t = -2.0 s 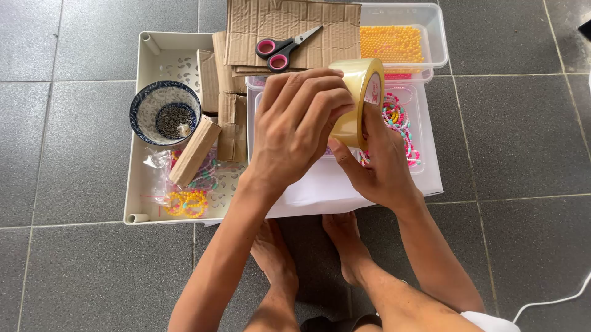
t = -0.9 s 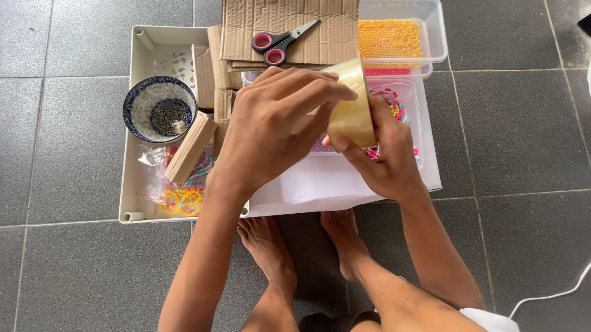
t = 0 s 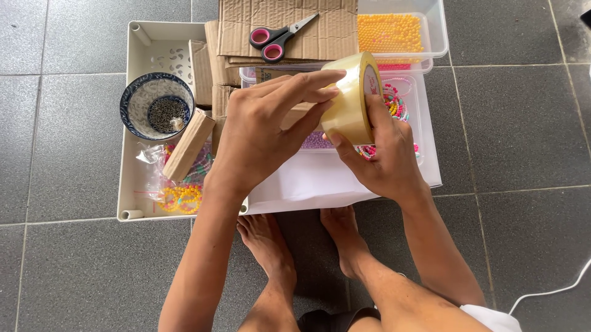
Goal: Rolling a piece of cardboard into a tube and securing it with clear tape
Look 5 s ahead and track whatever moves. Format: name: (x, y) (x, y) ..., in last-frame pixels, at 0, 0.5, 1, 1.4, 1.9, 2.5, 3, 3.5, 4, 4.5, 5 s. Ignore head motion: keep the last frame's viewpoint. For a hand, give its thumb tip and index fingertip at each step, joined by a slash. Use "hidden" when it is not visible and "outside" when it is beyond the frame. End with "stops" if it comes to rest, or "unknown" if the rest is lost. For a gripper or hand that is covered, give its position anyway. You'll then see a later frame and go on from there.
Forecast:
roll of clear tape: (353, 98) (359, 93) (357, 92) (359, 91) (360, 94) (348, 102) (349, 103) (348, 101) (349, 104) (342, 112) (343, 119)
left hand: (331, 101)/(339, 77) (327, 95)/(335, 87) (331, 94)/(333, 64) (323, 93)/(334, 72) (313, 99)/(312, 109) (312, 118)/(310, 111) (335, 112)/(338, 95) (326, 101)/(330, 101) (323, 90)/(317, 100) (309, 95)/(311, 101) (313, 95)/(313, 100)
right hand: (333, 135)/(351, 107) (334, 131)/(357, 108) (333, 130)/(355, 103) (331, 130)/(354, 100) (332, 131)/(358, 111) (328, 139)/(349, 120) (330, 138)/(347, 109) (326, 138)/(348, 114) (327, 139)/(348, 119) (329, 150)/(342, 108) (330, 148)/(348, 133)

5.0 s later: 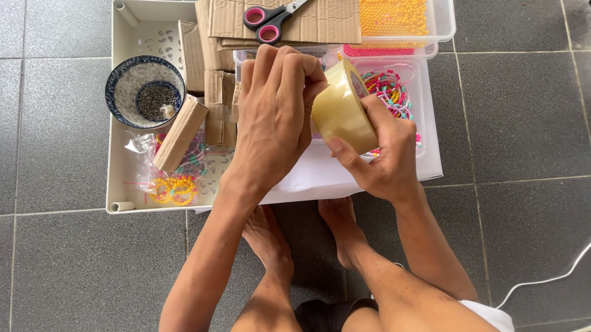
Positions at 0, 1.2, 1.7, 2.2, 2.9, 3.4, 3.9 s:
roll of clear tape: (344, 107) (353, 107) (371, 104) (364, 110) stops
left hand: (313, 80)/(313, 86) (318, 69)/(318, 74) (312, 58)/(328, 59) (357, 96)/(352, 84) (341, 101)/(331, 71) (345, 94)/(350, 83) (342, 81)/(343, 31)
right hand: (330, 139)/(349, 122) (344, 130)/(353, 116) (363, 117)/(369, 114) (351, 129)/(363, 119) (345, 134)/(360, 124) (350, 133)/(362, 119) (358, 137)/(370, 129)

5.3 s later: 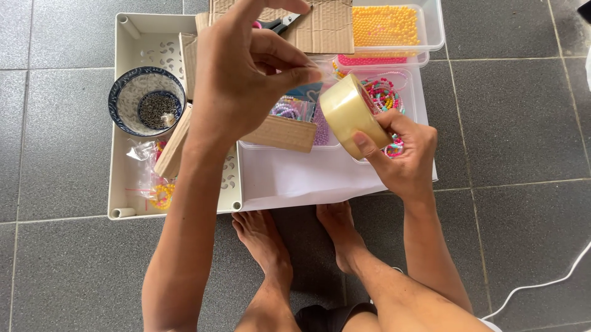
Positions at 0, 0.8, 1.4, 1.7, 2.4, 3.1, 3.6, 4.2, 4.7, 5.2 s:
roll of clear tape: (355, 116) (358, 114) (353, 109) (348, 108) stops
pink and black scissors: (280, 24) (280, 24) (280, 24) (280, 24) (280, 24) (280, 24) (280, 24) (242, 21) (239, 31) outside
left hand: (321, 78)/(304, 19) (309, 64)/(260, 49) (304, 55)/(269, 24) (301, 49)/(280, 25) (304, 50)/(291, 28) (310, 68)/(294, 42) (304, 68)/(285, 42) (299, 64)/(281, 44) (300, 66)/(282, 48) (305, 65)/(287, 52)
right hand: (356, 135)/(369, 135) (365, 131)/(374, 126) (359, 131)/(367, 115) (353, 132)/(364, 113) (350, 131)/(367, 112) (341, 134)/(361, 114) (308, 26)/(312, 41) (259, 45)/(241, 27) (254, 46)/(251, 45) outside

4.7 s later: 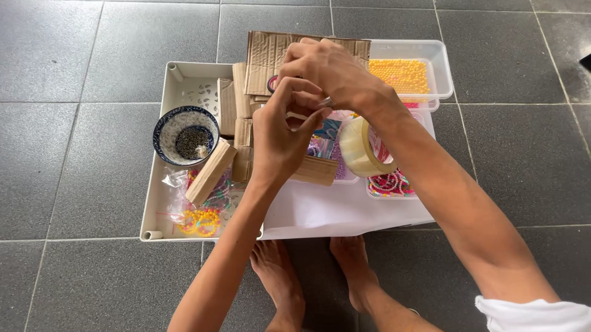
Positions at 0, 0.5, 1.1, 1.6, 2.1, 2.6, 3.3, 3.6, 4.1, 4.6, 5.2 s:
pink and black scissors: (282, 84) (352, 42) (409, 133) (402, 141) (390, 135) (388, 139) (391, 131) (390, 132) (398, 134) (377, 139) (377, 137)
left hand: (329, 112)/(316, 97) (334, 111)/(320, 101) (332, 106)/(318, 97) (331, 106)/(320, 98) (336, 108)/(325, 101) (336, 108)/(327, 102) (330, 109)/(322, 103) (331, 109)/(322, 103) (336, 109)/(328, 104) (339, 110)/(330, 109) (336, 98)/(323, 101)
right hand: (286, 92)/(284, 91) (340, 52)/(347, 31) (418, 135)/(419, 126) (408, 162)/(422, 129) (384, 154)/(404, 122) (386, 154)/(403, 129) (392, 141)/(406, 128) (404, 136)/(404, 121) (406, 155)/(417, 113) (373, 147)/(389, 123) (379, 137)/(391, 130)

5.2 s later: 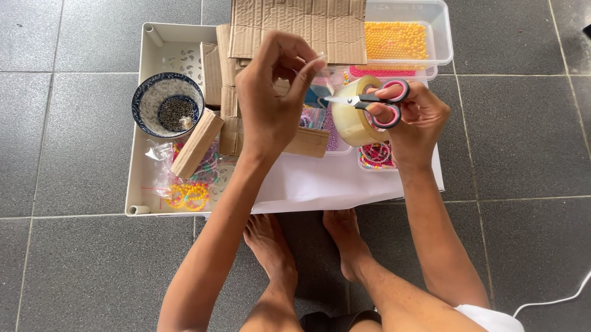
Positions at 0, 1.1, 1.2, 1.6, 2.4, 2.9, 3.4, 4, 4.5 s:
pink and black scissors: (369, 102) (386, 94) (384, 96) (374, 95) stops
strip of clear tape: (325, 72) (320, 96) (319, 98) (321, 108) (330, 94) (316, 87) (312, 86) (314, 87) (319, 91)
left hand: (325, 58)/(311, 61) (323, 78)/(309, 68) (323, 84)/(309, 72) (327, 94)/(312, 83) (336, 98)/(308, 79) (321, 90)/(296, 84) (316, 90)/(293, 84) (319, 90)/(296, 86) (322, 95)/(300, 80)
right hand: (372, 104)/(385, 97) (363, 103)/(403, 98) (373, 107)/(392, 101) (378, 109)/(374, 100) (338, 112)/(341, 104) (371, 44)/(358, 41) (362, 58)/(354, 57) (352, 73)/(351, 58) (316, 97)/(321, 86)

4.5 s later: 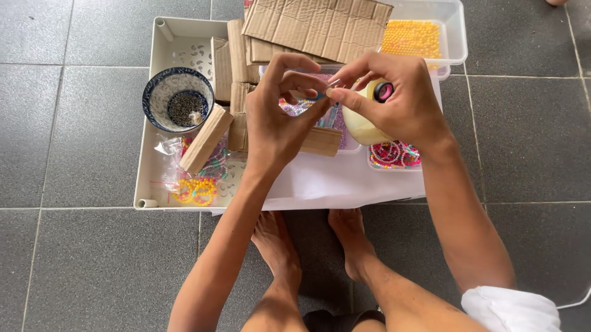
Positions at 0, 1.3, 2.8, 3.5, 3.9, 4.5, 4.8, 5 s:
folded cardboard piece with blue print: (315, 135) (306, 128) (309, 122) (309, 122) (311, 121) (303, 114) (298, 114) (297, 114)
strip of clear tape: (332, 89) (369, 64) stops
left hand: (338, 92)/(315, 77) (303, 160)/(312, 98) (292, 153)/(298, 113) (294, 153)/(300, 112) (293, 152)/(300, 112) (299, 147)/(304, 105) (295, 148)/(301, 101) (298, 148)/(298, 108)
right hand: (330, 95)/(335, 84) (326, 137)/(330, 116) (333, 124)/(335, 118) (365, 107)/(368, 107) (359, 139)/(367, 110) (308, 133)/(304, 118) (308, 136)/(303, 114) (307, 137)/(303, 112)

